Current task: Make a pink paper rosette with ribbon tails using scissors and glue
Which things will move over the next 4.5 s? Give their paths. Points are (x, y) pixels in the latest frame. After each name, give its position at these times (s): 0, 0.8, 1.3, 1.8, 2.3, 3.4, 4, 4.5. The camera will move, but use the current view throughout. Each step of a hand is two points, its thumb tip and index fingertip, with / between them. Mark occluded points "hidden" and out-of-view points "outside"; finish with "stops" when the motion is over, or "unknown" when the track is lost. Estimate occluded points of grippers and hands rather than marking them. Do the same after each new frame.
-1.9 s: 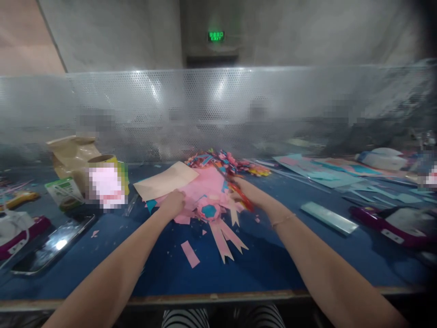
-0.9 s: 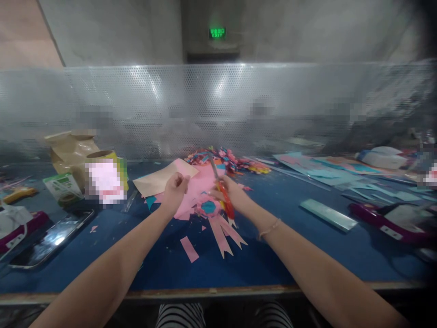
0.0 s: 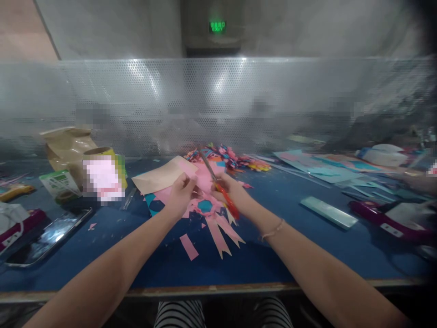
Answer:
red and yellow scissors: (220, 186) (223, 187) (219, 193) (218, 191) (218, 191) (218, 189) (221, 194) (223, 195)
small pale pink paper strip: (193, 183) (206, 188) (194, 179) (194, 178) (193, 178) (173, 174) (180, 175) (181, 176)
left hand: (199, 175)/(196, 182) (202, 184)/(203, 191) (189, 174)/(197, 180) (192, 173)/(199, 178) (192, 174)/(200, 179) (184, 170)/(186, 173) (181, 167)/(182, 168) (186, 173)/(188, 173)
right hand: (209, 195)/(213, 183) (211, 190)/(215, 178) (211, 197)/(214, 189) (209, 198)/(213, 192) (208, 198)/(214, 193) (210, 192)/(215, 191) (215, 201)/(218, 192) (219, 199)/(218, 193)

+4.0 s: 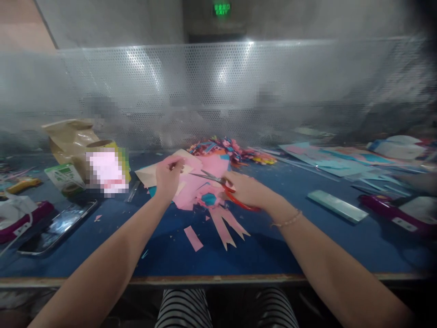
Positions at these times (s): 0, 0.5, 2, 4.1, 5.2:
red and yellow scissors: (225, 187) (228, 187) (235, 181) (294, 195) (294, 195)
small pale pink paper strip: (183, 168) (184, 168) (182, 167) (180, 186) (180, 186)
left hand: (184, 160)/(185, 161) (189, 165)/(191, 166) (186, 164)/(190, 165) (211, 192)/(207, 186) (221, 198)/(221, 192)
right hand: (219, 194)/(222, 185) (223, 191)/(222, 186) (229, 191)/(229, 185) unknown

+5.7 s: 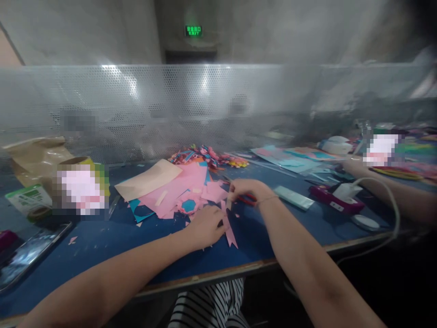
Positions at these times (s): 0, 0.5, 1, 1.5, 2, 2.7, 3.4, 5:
cream paper ribbon strip: (230, 199) (228, 200) (226, 201) (229, 215) (230, 218) (230, 219) (230, 219) (194, 187)
pink notched ribbon tail: (228, 226) (229, 225) (229, 219) (232, 225) (232, 226) (232, 226) (232, 226) (215, 221)
left hand: (226, 228)/(227, 219) (214, 236)/(216, 220) (262, 284)/(244, 240) (256, 284)/(240, 246) (257, 284)/(242, 242) (257, 284)/(241, 243) (256, 283)/(241, 244) (198, 194)/(194, 202)

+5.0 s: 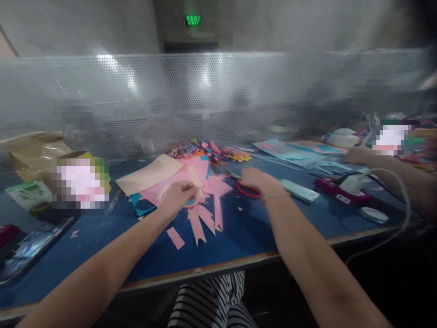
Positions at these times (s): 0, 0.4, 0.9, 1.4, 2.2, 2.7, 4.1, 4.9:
red and yellow scissors: hidden (242, 184) (243, 183) (220, 174) (201, 187) stops
cream paper ribbon strip: (195, 180) (184, 176) (185, 178) (174, 169) (164, 162) (168, 164) stops
left hand: (199, 188)/(196, 195) (191, 181)/(188, 186) (191, 184)/(189, 188) (183, 176)/(184, 182) (176, 171)/(180, 175) stops

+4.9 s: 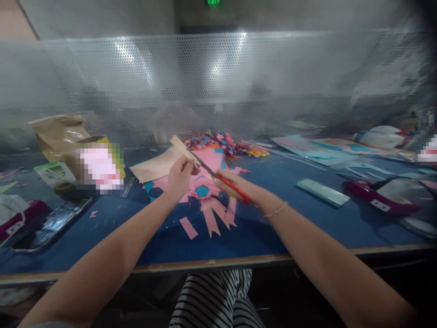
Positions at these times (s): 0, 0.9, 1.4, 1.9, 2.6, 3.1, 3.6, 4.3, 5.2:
cream paper ribbon strip: (184, 151) (185, 152) (189, 155) (189, 156) (193, 161) (194, 163) (198, 164) (198, 166) (201, 169)
left hand: (193, 160)/(196, 166) (194, 160)/(196, 167) (197, 163)/(198, 171) (197, 163)/(198, 172) (201, 166)/(201, 174) (194, 162)/(195, 170) (199, 164)/(199, 173) (192, 160)/(193, 167) (200, 164)/(199, 175)

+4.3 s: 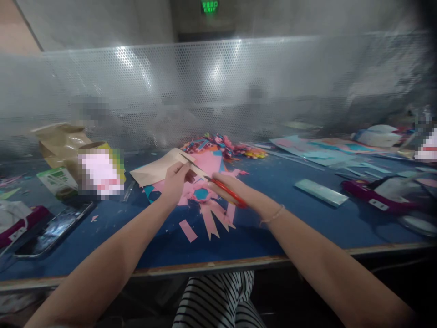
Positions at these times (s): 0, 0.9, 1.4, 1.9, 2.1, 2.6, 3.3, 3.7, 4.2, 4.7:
red and yellow scissors: (215, 182) (218, 182) (217, 181) (217, 181) (217, 181) (219, 180) (219, 173) (220, 168) (221, 168) (219, 179)
cream paper ribbon strip: (196, 169) (199, 172) (200, 174) (202, 176) (203, 177) (204, 178) (195, 174) (205, 176) (207, 179) (196, 170)
left hand: (190, 163)/(192, 171) (198, 167)/(197, 178) (199, 168)/(197, 179) (201, 170)/(200, 182) (203, 173)/(200, 184) (202, 171)/(201, 182) (195, 166)/(195, 169) (203, 169)/(200, 175) (208, 175)/(205, 179) (196, 166)/(197, 170)
right hand: (209, 185)/(217, 189) (211, 184)/(217, 188) (210, 186)/(218, 188) (207, 185)/(217, 186) (208, 187)/(218, 187) (208, 182)/(218, 182) (207, 181)/(216, 175) (212, 181)/(218, 172) (208, 180)/(218, 171) (210, 185)/(217, 183)

